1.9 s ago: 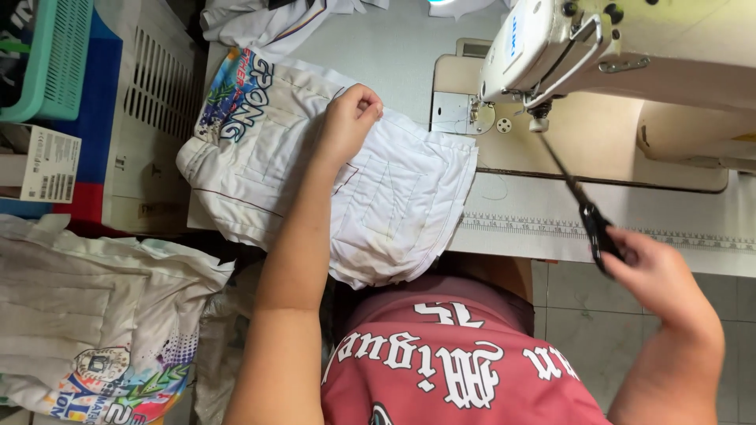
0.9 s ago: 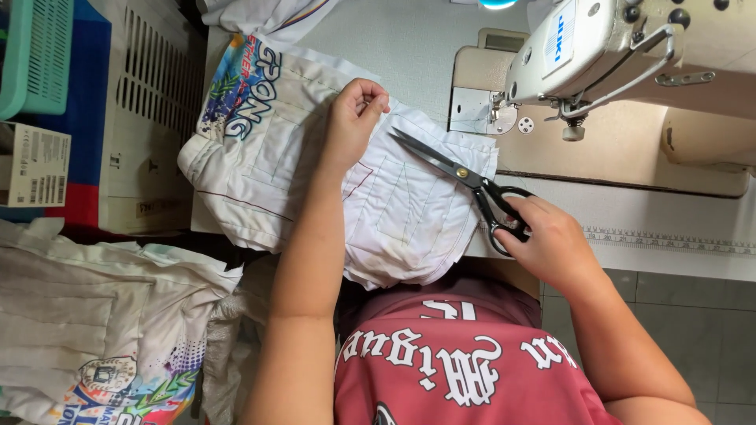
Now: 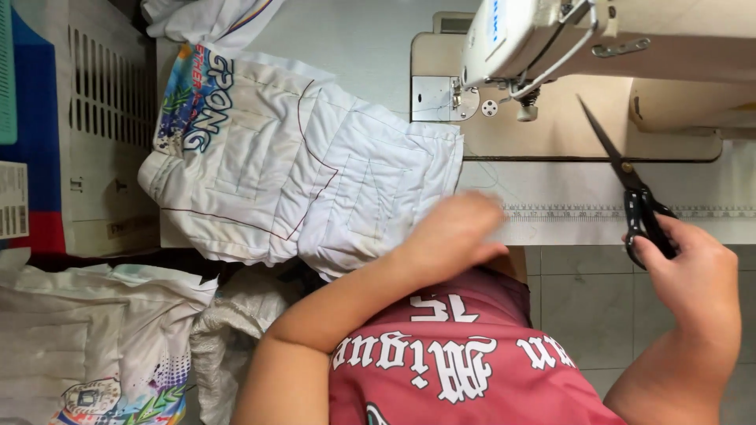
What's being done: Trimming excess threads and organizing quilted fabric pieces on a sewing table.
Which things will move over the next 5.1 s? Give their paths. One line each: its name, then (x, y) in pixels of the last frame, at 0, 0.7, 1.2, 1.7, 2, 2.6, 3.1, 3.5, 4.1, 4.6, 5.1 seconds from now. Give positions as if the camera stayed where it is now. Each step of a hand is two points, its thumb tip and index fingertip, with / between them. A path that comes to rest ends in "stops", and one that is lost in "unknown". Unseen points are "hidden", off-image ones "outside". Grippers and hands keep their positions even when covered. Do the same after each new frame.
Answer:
black tailor's scissors: (628, 175) (512, 185) (486, 177) (408, 222) (391, 222) (375, 285) (346, 295) (315, 290) (458, 156) (613, 162) (599, 117)
white quilted fabric piece with blue lettering: (305, 163) (278, 165) (220, 171) (262, 173) (256, 179) (245, 185) (242, 191) (246, 189) (252, 172) (206, 182) (330, 167)
left hand: (502, 251)/(499, 218) (256, 177)/(275, 160) (127, 144)/(140, 166) (235, 236)/(222, 235) (284, 260)/(276, 261) (233, 275)/(232, 276) (237, 279)/(235, 284) (246, 281)/(244, 288) (266, 249)/(260, 264) (258, 244)/(234, 224) (304, 195)/(292, 179)
right hand: (639, 243)/(645, 220) (553, 238)/(551, 210) (530, 231)/(527, 203) (467, 255)/(455, 229) (452, 250)/(437, 226) (422, 313)/(410, 300) (395, 315)/(387, 318) (364, 308)/(360, 312) (492, 215)/(493, 185) (627, 223)/(627, 211) (605, 169)/(618, 151)

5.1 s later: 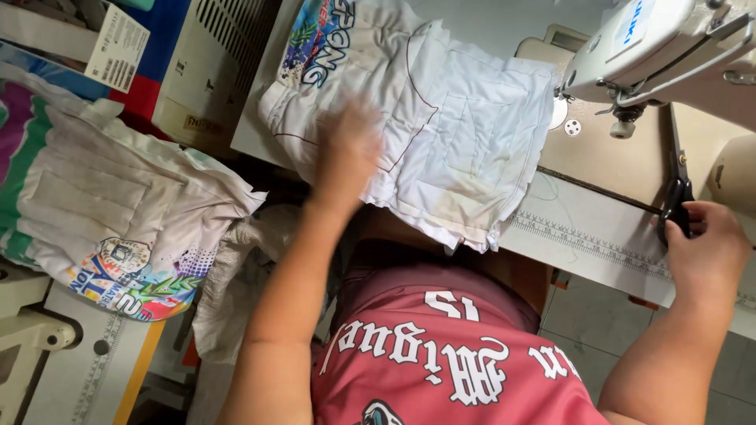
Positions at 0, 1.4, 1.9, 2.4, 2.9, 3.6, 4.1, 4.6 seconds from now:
black tailor's scissors: (680, 171) (716, 201) (716, 201) (663, 170) (652, 226) (423, 182) (481, 191) (704, 190)
white quilted fabric piece with blue lettering: (413, 122) (398, 87) (383, 111) (383, 121) (380, 121) (389, 118) (387, 120) (392, 108)
left hand: (379, 139)/(375, 120) outside (221, 138)/(249, 138) (355, 187)/(341, 183) (329, 176)/(329, 174) (333, 176)/(331, 176) (329, 228)/(328, 223) (226, 131)/(227, 121)
right hand: (670, 222)/(690, 209) (595, 130)/(592, 126) (477, 212)/(470, 195) (664, 219)/(689, 203) (653, 282)/(659, 265) (473, 230)/(471, 195) (531, 244)/(532, 214) (693, 241)/(706, 235)

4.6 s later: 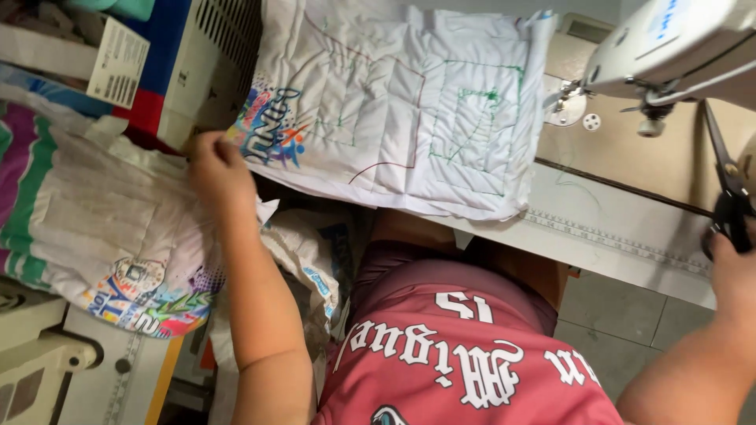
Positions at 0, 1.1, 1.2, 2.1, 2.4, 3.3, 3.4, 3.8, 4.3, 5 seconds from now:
black tailor's scissors: (728, 179) (714, 161) (714, 161) (714, 161) (714, 161) (714, 161) (714, 161) (714, 161) (711, 159) (645, 259)
white quilted fabric piece with blue lettering: (396, 109) (361, 135) (416, 121) (433, 129) stops
right hand: (716, 232)/(729, 225) (567, 214)/(564, 207) (587, 197)/(590, 182) (555, 203)/(570, 196) (597, 197)/(612, 181) (539, 218)/(539, 205) (534, 221)/(532, 206) (541, 219)/(539, 204) (703, 196)/(731, 181) (671, 312)/(666, 274)

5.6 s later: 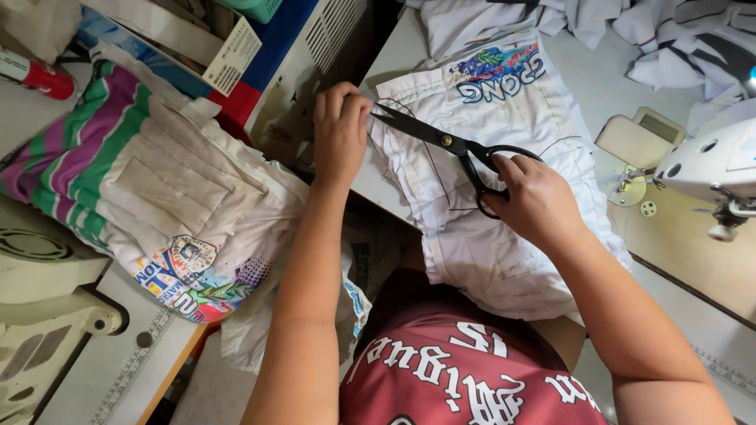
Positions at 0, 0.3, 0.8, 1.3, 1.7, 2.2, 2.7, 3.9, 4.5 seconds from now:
black tailor's scissors: (455, 143) (439, 134) (578, 247) outside outside outside hidden hidden hidden
white quilted fabric piece with blue lettering: (496, 183) (497, 183) (495, 183) (489, 182) (491, 183) (500, 197) (213, 235) (165, 216) (182, 227)
left hand: (366, 105)/(366, 112) (367, 105)/(368, 112) (339, 98)/(318, 81) (373, 106)/(366, 109) (407, 127)/(361, 81) (398, 143)/(382, 128) outside (232, 306)/(209, 281) (164, 224)/(109, 196)
right hand: (488, 194)/(496, 161) (478, 185)/(482, 153) (613, 307)/(613, 272) (739, 303)/(744, 315) (750, 302)/outside (588, 277)/(614, 273) (376, 250)/(394, 212) (349, 222)/(336, 205) (440, 304)/(397, 300)

